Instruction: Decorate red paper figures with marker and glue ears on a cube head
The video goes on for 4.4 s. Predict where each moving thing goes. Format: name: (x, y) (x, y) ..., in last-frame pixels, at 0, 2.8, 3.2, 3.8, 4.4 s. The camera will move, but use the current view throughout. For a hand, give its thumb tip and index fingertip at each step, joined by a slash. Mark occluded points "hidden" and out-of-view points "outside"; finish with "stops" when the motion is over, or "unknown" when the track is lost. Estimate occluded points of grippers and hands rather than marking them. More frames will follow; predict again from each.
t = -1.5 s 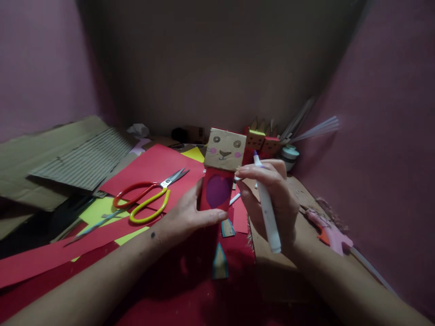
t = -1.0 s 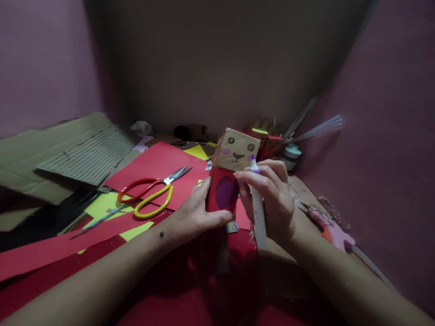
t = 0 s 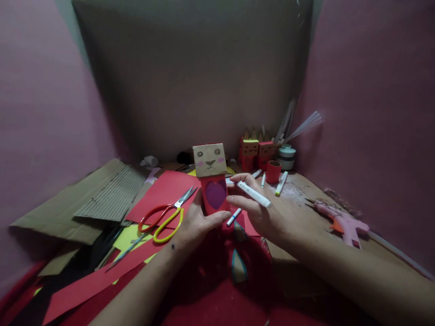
red paper figure with cube head: (213, 179) (229, 210) (254, 207) (274, 201) (275, 201)
white marker with purple tip: (251, 193) (265, 169) (284, 162) (305, 175) (306, 177)
right hand: (231, 199)/(230, 188) (263, 187)/(244, 166) (281, 177)/(260, 160) (289, 165)/(283, 169) (292, 167)/(283, 174)

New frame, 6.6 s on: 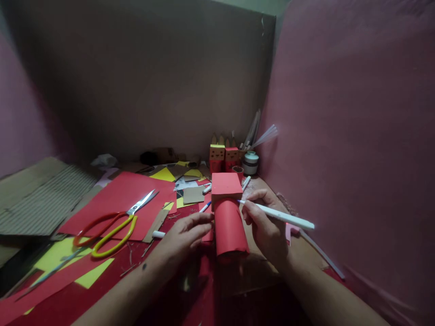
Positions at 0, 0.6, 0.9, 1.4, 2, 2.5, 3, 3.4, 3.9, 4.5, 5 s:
white marker with purple tip: (276, 214) (274, 223) (274, 223) (271, 222) (271, 226) (276, 226) (279, 225) (280, 224) (279, 225) (272, 217) (272, 211)
right hand: (245, 203)/(248, 203) (242, 207)/(243, 211) (243, 209)/(243, 212) (241, 208)/(242, 207) (241, 210)/(237, 214) (242, 211)/(241, 216) (246, 206)/(246, 211) (245, 206)/(248, 207) (242, 210)/(244, 210) stops

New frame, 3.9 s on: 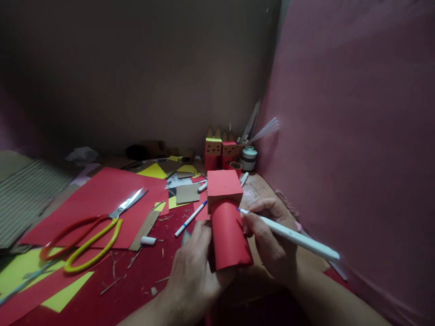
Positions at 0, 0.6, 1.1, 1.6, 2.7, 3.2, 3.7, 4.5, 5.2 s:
white marker with purple tip: (288, 233) (281, 224) (280, 216) (279, 214) (273, 220) (274, 221) (279, 221) (274, 224) (280, 215)
left hand: (237, 250)/(228, 229) (239, 254)/(234, 218) (238, 254)/(234, 216) (240, 254)/(233, 221) (241, 253)/(232, 216) (241, 253)/(233, 213) (239, 255)/(236, 218) stops
right hand: (245, 215)/(247, 214) (247, 214)/(245, 214) (244, 209)/(245, 211) (243, 209)/(245, 210) (239, 212)/(239, 209) (239, 215)/(239, 213) (242, 213)/(244, 216) (238, 218)/(238, 215) (244, 211)/(245, 218)

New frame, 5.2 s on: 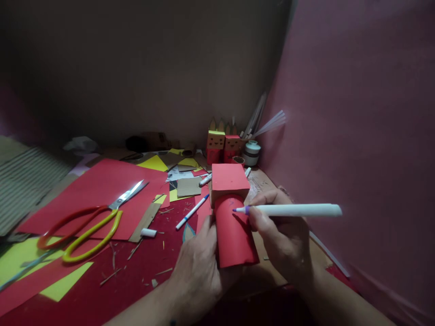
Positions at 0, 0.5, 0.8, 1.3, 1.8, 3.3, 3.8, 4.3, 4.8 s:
red paper figure with cube head: (232, 209) (230, 213) (227, 204) (182, 193) (186, 197) (193, 196) stops
white marker with purple tip: (287, 210) (290, 194) (316, 210) (247, 218) (249, 223) (246, 220) (247, 216) (244, 221) (243, 218)
left hand: (245, 251)/(239, 210) (241, 253)/(234, 217) (228, 239)/(222, 217) (183, 222)/(179, 210) (186, 221)/(180, 204) (185, 224)/(183, 214) (186, 221)/(185, 207) (188, 219)/(185, 215) (189, 220)/(188, 206)
right hand: (249, 206)/(250, 212) (251, 200)/(249, 205) (261, 211)/(257, 209) (200, 211)/(198, 207) (203, 211)/(201, 209) (203, 215)/(202, 219) (205, 208)/(207, 214) (202, 214)/(202, 219) (203, 212)/(203, 217)

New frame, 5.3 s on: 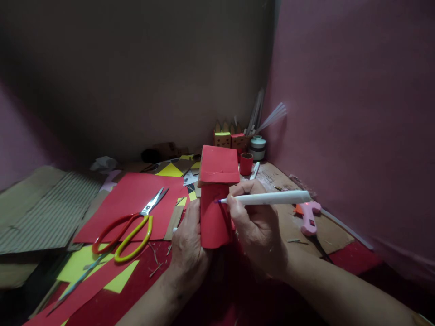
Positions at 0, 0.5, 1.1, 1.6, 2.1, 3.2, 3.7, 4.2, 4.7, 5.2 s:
white marker with purple tip: (264, 198) (264, 197) (264, 198) (265, 197) (265, 200) (265, 196) (264, 193) stops
right hand: (230, 200)/(230, 203) (231, 199)/(232, 202) (231, 201)/(232, 204) (232, 201)/(234, 206) (230, 200)/(232, 204) (234, 201)/(236, 207) (234, 198)/(237, 205) (236, 196)/(238, 203) stops

